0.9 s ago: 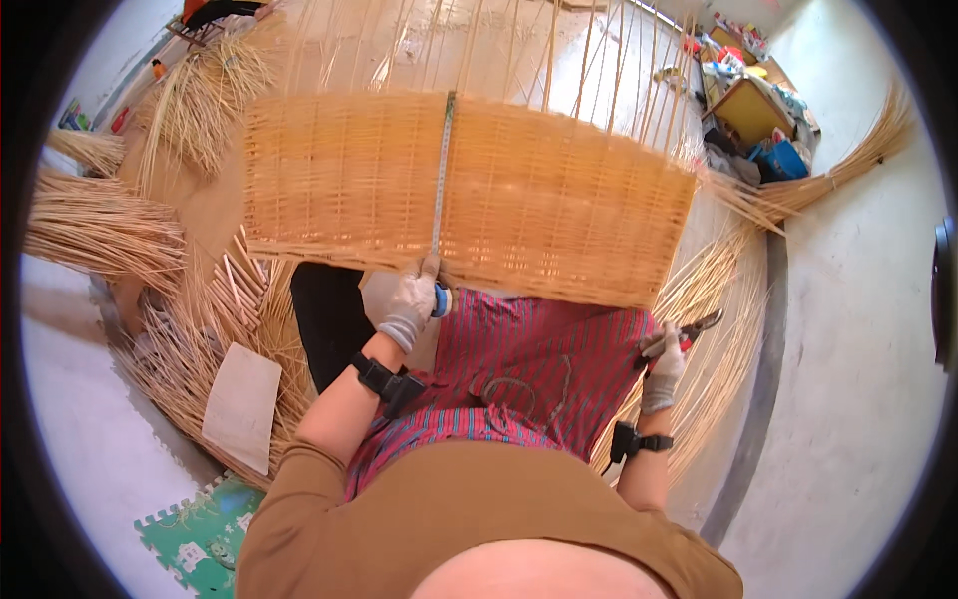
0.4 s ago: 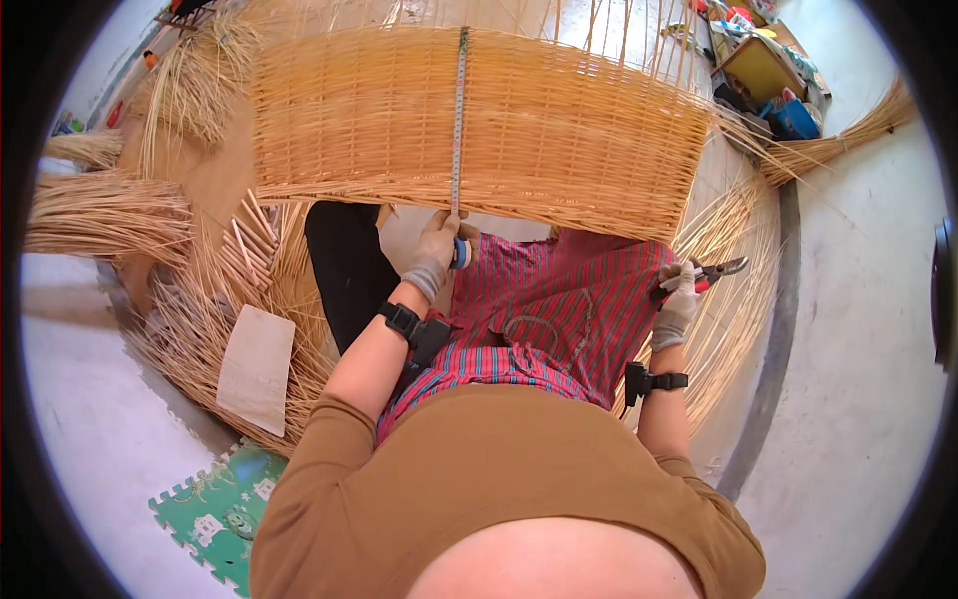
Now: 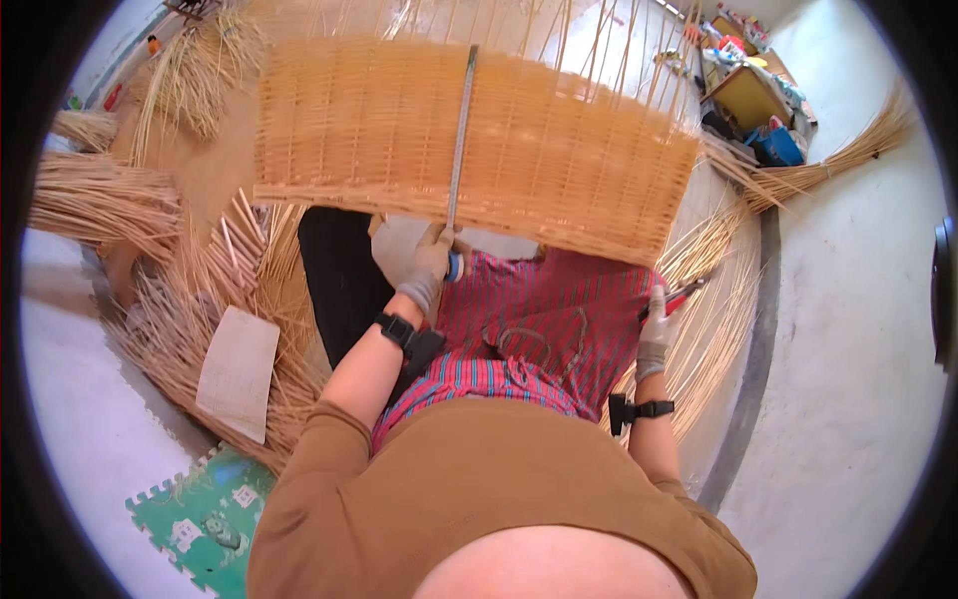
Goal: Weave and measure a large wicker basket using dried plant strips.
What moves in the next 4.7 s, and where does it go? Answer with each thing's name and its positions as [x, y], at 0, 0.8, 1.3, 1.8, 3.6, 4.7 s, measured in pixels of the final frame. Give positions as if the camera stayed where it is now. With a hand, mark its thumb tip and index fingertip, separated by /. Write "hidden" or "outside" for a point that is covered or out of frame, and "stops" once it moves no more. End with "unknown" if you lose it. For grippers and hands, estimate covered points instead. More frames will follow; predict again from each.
woven wicker basket panel: [472, 142] [429, 139] [433, 139] [434, 135] [479, 146] [476, 149]
blue tape measure: [454, 265] [394, 91] [402, 95] [399, 101] [473, 274] [467, 273]
red-handled pruning shears: [683, 294] [474, 55] [456, 52] [458, 58] [690, 298] [695, 313]
left hand: [447, 229]/[458, 231] [390, 52]/[398, 62] [393, 58]/[401, 65] [380, 64]/[391, 68] [466, 233]/[474, 238] [462, 236]/[473, 244]
right hand: [658, 287]/[678, 283] [489, 61]/[491, 51] [487, 45]/[478, 30] [464, 75]/[473, 67] [668, 295]/[663, 298] [675, 306]/[671, 303]

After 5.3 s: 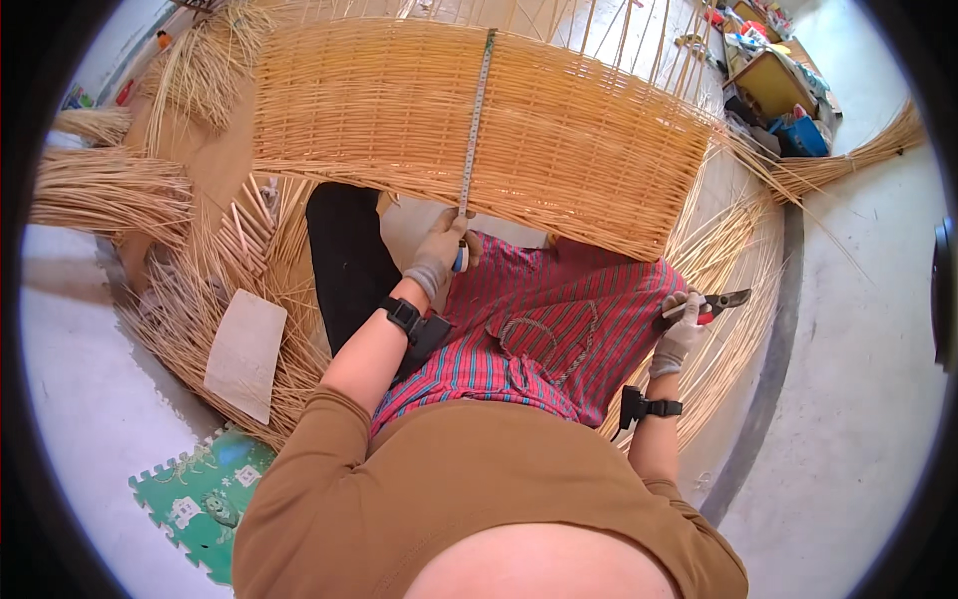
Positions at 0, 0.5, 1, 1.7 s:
left hand: [463, 218]/[473, 217] [470, 215]/[480, 218] [468, 224]/[479, 226] [464, 227]/[475, 240]

